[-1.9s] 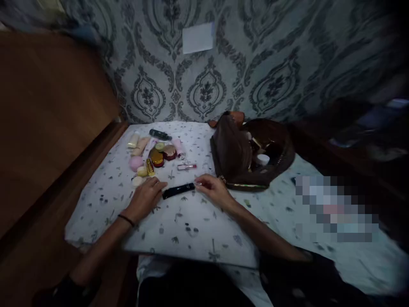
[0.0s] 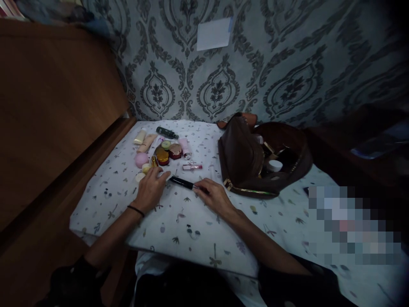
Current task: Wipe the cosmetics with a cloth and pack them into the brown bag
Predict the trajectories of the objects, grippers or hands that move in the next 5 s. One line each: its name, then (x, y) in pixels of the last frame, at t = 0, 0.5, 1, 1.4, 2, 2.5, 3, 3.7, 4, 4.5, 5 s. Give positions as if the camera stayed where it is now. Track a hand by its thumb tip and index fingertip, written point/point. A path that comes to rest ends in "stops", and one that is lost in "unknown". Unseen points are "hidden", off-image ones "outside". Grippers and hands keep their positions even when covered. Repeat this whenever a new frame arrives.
black cosmetic tube with silver cap: (185, 183) (186, 182) (185, 181) (186, 181) (185, 179) (190, 182) (191, 180) (192, 181) (193, 183) (194, 184) (193, 181)
small white cloth: (166, 178) (171, 178) (169, 175) (187, 184) (168, 172) (183, 181) (185, 181) (185, 180) (186, 182) (187, 183) (176, 173)
left hand: (164, 179)/(171, 174) (168, 179)/(175, 173) (167, 177)/(172, 172) (183, 186)/(191, 182) (168, 173)/(171, 168) (180, 182)/(187, 178) (181, 182)/(189, 176) (181, 182)/(189, 176) (182, 185)/(190, 179) (183, 185)/(190, 179) (172, 177)/(178, 169)

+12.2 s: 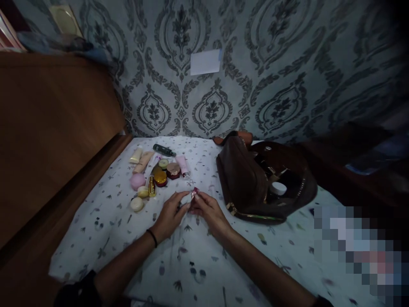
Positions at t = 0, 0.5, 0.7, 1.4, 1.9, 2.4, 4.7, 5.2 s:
small white cloth: (185, 201) (181, 196) (183, 196) (193, 211) (186, 202) (179, 198) hidden hidden
pink lip gloss: (194, 197) (195, 204) (193, 205) (198, 198) (198, 198) (182, 203) stops
white and pink floral tube: (152, 163) (152, 163) (152, 163) (152, 163) (152, 163) (152, 163) (148, 158) (182, 162)
left hand: (190, 204)/(192, 194) (184, 195)/(182, 190) (185, 195)/(183, 190) (196, 213)/(198, 207) (191, 202)/(190, 196) (183, 195)/(184, 192) (181, 201)/(188, 195) (187, 210)/(196, 202)
right hand: (195, 193)/(191, 194) (197, 199)/(193, 192) (195, 200)/(190, 193) (199, 198)/(194, 191) (195, 202)/(191, 193) (177, 173)/(173, 173) (148, 143)/(152, 142) (187, 155)/(195, 156)

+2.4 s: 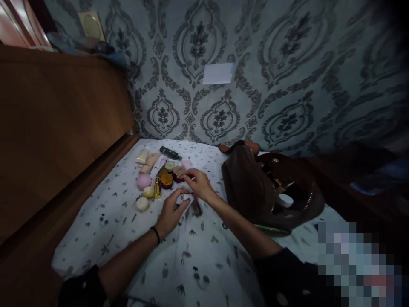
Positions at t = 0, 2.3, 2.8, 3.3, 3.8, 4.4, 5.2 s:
small white cloth: (185, 201) hidden hidden (183, 204) (168, 193) (181, 202) (193, 200)
white and pink floral tube: (158, 165) (155, 159) (190, 166) (189, 195) (197, 196) (198, 198) (202, 208)
left hand: (190, 199)/(190, 196) (187, 205)/(194, 199) (192, 215)/(202, 207) (185, 207)/(188, 199) (175, 191)/(172, 187) (184, 205)/(186, 199) (196, 203)/(197, 198)
right hand: (184, 176)/(180, 177) (156, 144)/(159, 144) (195, 159)/(202, 161) (187, 194)/(188, 191) (209, 195)/(208, 194) (199, 201)/(201, 195) (202, 214)/(203, 208)

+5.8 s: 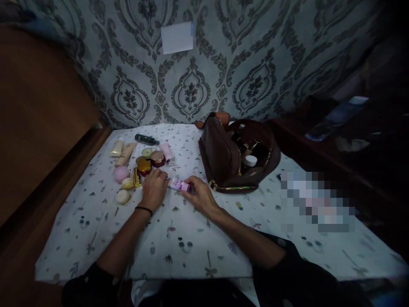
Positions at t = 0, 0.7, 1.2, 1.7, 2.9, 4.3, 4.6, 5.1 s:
small white cloth: (167, 181) (171, 182) (173, 184) (169, 180) (173, 180) (160, 181) (179, 186) (161, 180)
left hand: (168, 178)/(167, 179) (171, 181)/(178, 177) (172, 183)/(179, 179) (166, 182)/(172, 179) (172, 182)/(176, 178) (158, 184)/(161, 184) (177, 188)/(187, 183) (156, 182)/(163, 180)

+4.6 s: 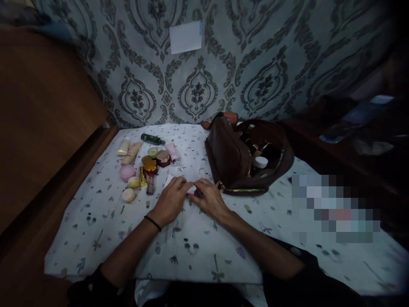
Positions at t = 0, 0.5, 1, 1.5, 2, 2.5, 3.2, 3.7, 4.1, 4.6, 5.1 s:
small white cloth: (185, 186) (166, 180) (174, 182) (168, 179) (178, 188) (179, 184) (162, 185) (178, 186) (179, 188) (182, 194) (181, 197)
white and pink floral tube: (190, 189) (182, 186) (185, 187) (182, 186) (186, 189) (186, 191) (179, 190) (192, 181) (289, 130) (271, 145) (266, 157)
left hand: (183, 189)/(193, 183) (162, 182)/(168, 180) (174, 183)/(175, 180) (168, 180)/(169, 177) (176, 191)/(180, 187) (177, 188)/(182, 183) (159, 182)/(169, 179) (177, 190)/(186, 186) (180, 187)/(184, 190) (182, 195)/(186, 194) (179, 201)/(182, 194)
right hand: (188, 194)/(190, 189) (189, 193)/(188, 185) (189, 194)/(188, 187) (188, 188)/(188, 183) (185, 194)/(190, 188) (186, 197)/(188, 188) (188, 195)/(189, 188) (193, 185)/(196, 180) (325, 126)/(325, 109) (271, 141)/(263, 135) (265, 159)/(267, 160)

